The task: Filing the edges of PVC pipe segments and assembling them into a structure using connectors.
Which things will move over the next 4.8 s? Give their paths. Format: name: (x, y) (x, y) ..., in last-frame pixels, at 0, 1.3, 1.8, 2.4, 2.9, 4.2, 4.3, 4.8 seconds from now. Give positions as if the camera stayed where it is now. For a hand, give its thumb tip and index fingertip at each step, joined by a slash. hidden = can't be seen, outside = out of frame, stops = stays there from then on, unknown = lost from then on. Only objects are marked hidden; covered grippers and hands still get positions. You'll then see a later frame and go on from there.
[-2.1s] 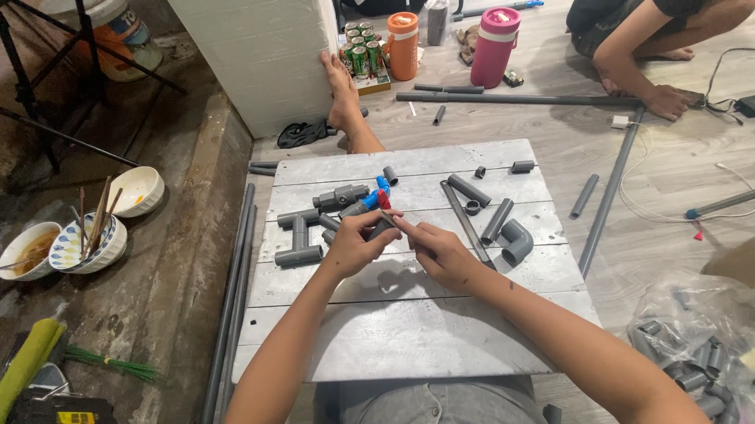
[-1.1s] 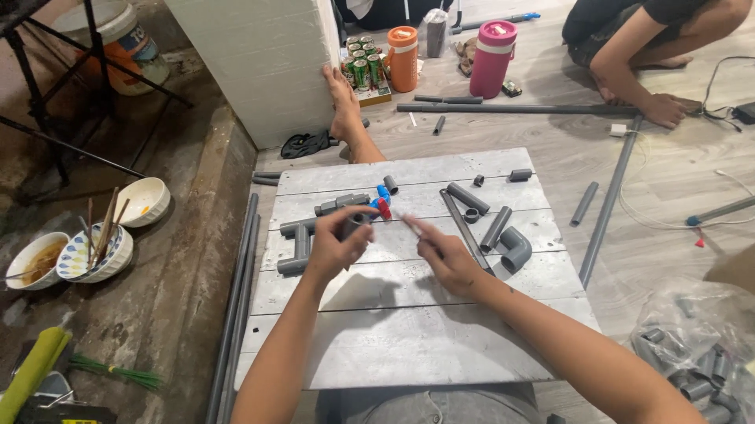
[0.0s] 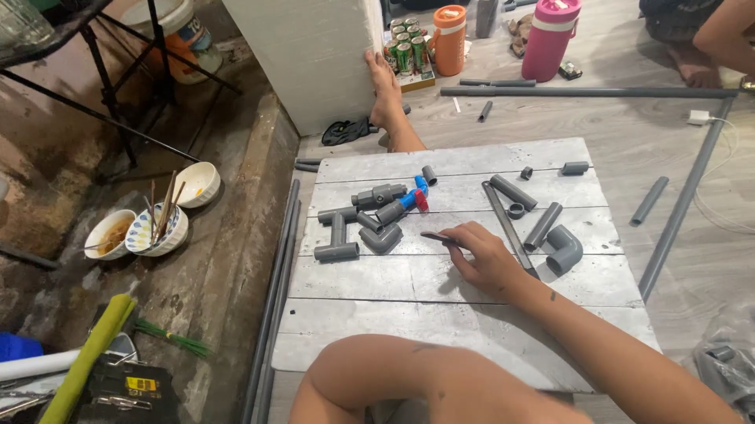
flat metal file: (439, 238) (458, 199) (480, 188) (440, 199) stops
gray PVC pipe with angled end: hidden (427, 211) (444, 236) (424, 225) (424, 228) (425, 233) (424, 233) (434, 239)
left hand: (493, 403)/(535, 397) (424, 206)/(410, 205) (454, 249)/(456, 229) (441, 225)/(439, 200) (437, 226)/(442, 220) (432, 215)/(436, 188) (426, 211)/(434, 185) (434, 217)/(440, 187)
right hand: (452, 245)/(438, 234) (466, 225)/(468, 193) (487, 211)/(475, 188) (459, 224)/(444, 196) (459, 231)/(439, 206) (460, 236)/(446, 205) (465, 233)/(451, 199) (457, 234)/(446, 202)

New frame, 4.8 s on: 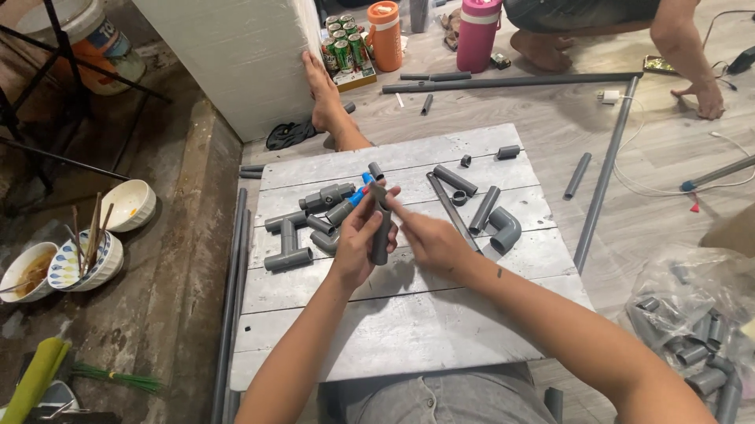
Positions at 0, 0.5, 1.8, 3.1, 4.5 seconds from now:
flat metal file: (382, 197) (375, 203) (379, 192) (372, 202) (367, 209)
gray PVC pipe with angled end: (381, 233) (375, 239) (380, 240) (365, 235) (363, 238)
left hand: (378, 211)/(382, 181) (379, 213)/(383, 183) (387, 215)/(394, 192) (367, 212)/(377, 183) (364, 217)/(382, 188)
right hand: (403, 226)/(389, 195) (400, 236)/(383, 202) (407, 226)/(388, 190) (401, 239)/(380, 205) (399, 239)/(374, 209)

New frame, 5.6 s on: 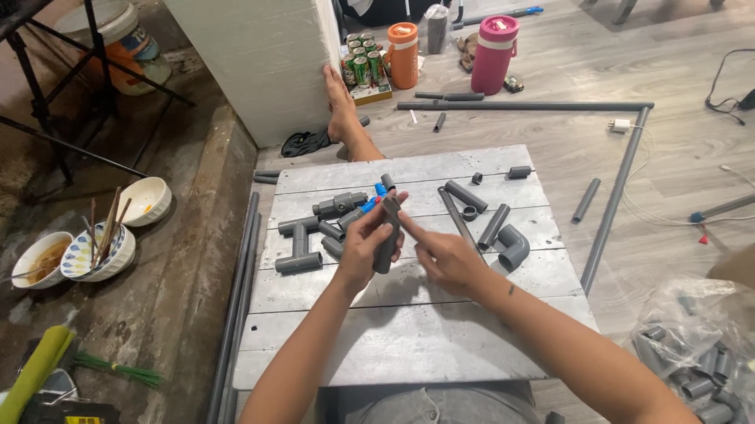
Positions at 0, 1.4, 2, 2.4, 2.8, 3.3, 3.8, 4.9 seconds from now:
gray PVC pipe with angled end: (385, 245) (394, 248) (394, 245) (388, 250) (383, 248) (396, 252) (400, 261) (394, 261)
left hand: (390, 224)/(396, 190) (403, 232)/(413, 216) (397, 230)/(405, 205) (391, 227)/(405, 205) (389, 228)/(401, 198) (401, 238)/(416, 223) (410, 234)/(426, 229) (404, 244)/(419, 232)

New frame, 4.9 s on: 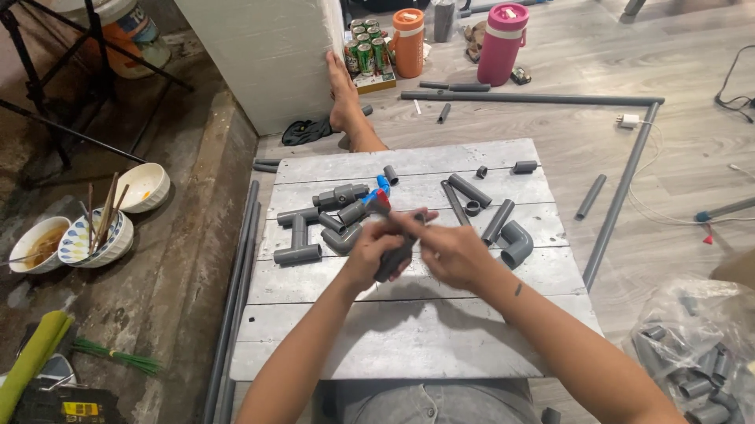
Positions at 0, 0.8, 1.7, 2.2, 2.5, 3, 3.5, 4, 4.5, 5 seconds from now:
gray PVC pipe with angled end: (394, 256) (389, 253) (379, 247) (381, 249) (383, 251) (384, 249) (386, 251) (393, 252) (389, 259) (382, 254)
left hand: (404, 238)/(419, 227) (397, 232)/(421, 206) (388, 225)/(409, 208) (393, 226)/(415, 215) (392, 235)/(406, 229) (395, 235)/(414, 227) (395, 234)/(414, 227) (399, 238)/(417, 230) (399, 246)/(408, 242) (390, 240)/(403, 235)
right hand: (424, 240)/(397, 211) (428, 240)/(398, 208) (433, 244)/(405, 207) (436, 243)/(407, 207) (434, 248)/(400, 213) (438, 242)/(407, 206) (440, 243)/(409, 205) (442, 244)/(409, 204) (436, 249)/(404, 213) (436, 252)/(403, 211)

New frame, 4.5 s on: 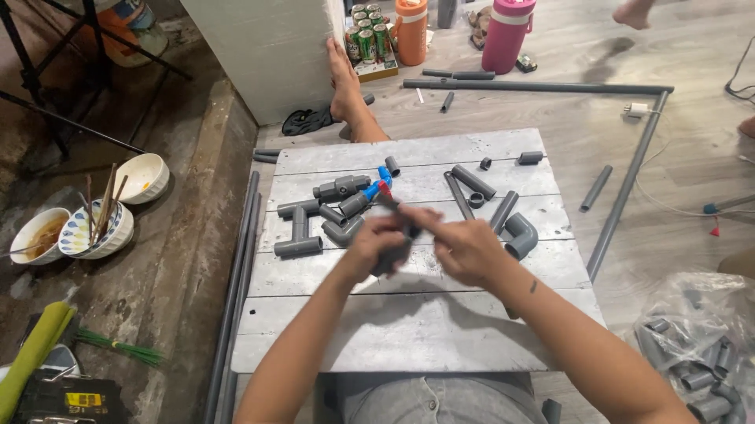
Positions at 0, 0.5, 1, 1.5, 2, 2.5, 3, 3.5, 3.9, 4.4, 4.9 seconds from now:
flat metal file: (393, 205) (394, 206) (397, 202) (390, 206) (385, 206) (434, 188) (418, 195) (394, 201) (396, 198) (392, 195) (398, 195)
gray PVC pipe with angled end: (390, 252) (383, 247) (374, 238) (393, 252) (399, 256) (380, 228) (379, 228) (380, 240) (388, 243) (389, 247) (377, 232)
left hand: (400, 239)/(410, 235) (391, 232)/(404, 227) (379, 223)/(404, 199) (399, 243)/(412, 231) (406, 249)/(420, 243) (379, 219)/(398, 183) (378, 219)/(398, 186) (385, 220)/(408, 194) (399, 225)/(415, 214) (406, 222)/(419, 212) (390, 206)/(406, 197)
right hand: (438, 242)/(405, 205) (439, 245)/(405, 204) (442, 241)/(408, 200) (435, 247)/(402, 202) (432, 247)/(398, 202) (447, 219)/(436, 172) (440, 222)/(424, 185) (426, 229)/(402, 203) (429, 227)/(406, 202) (429, 228)/(403, 198) (442, 228)/(411, 195)

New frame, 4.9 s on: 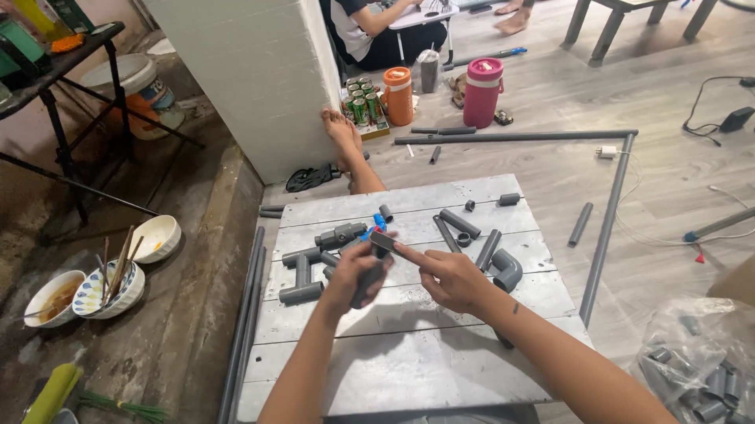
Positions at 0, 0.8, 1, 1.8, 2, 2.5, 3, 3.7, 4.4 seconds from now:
flat metal file: (385, 243) (381, 254) (378, 254) (384, 252) (380, 253) (372, 258) (373, 264) (380, 265) (383, 257)
gray PVC pipe with angled end: (368, 278) (374, 288) (389, 294) (374, 289) (377, 291) (397, 289) (390, 294) (369, 287) (366, 277)
left hand: (378, 253)/(393, 244) (390, 264)/(398, 261) (404, 276)/(412, 272) (389, 275)/(397, 265) (398, 281)/(405, 273) (412, 291)/(422, 280) (406, 290)/(413, 286) (390, 298)/(392, 292) (393, 279)/(392, 273)
right hand: (427, 271)/(396, 242) (430, 279)/(393, 251) (424, 280)/(389, 253) (428, 281)/(394, 248) (426, 282)/(392, 250) (422, 290)/(385, 253) (418, 291)/(384, 260) (429, 292)/(393, 267) (432, 287)/(395, 256)

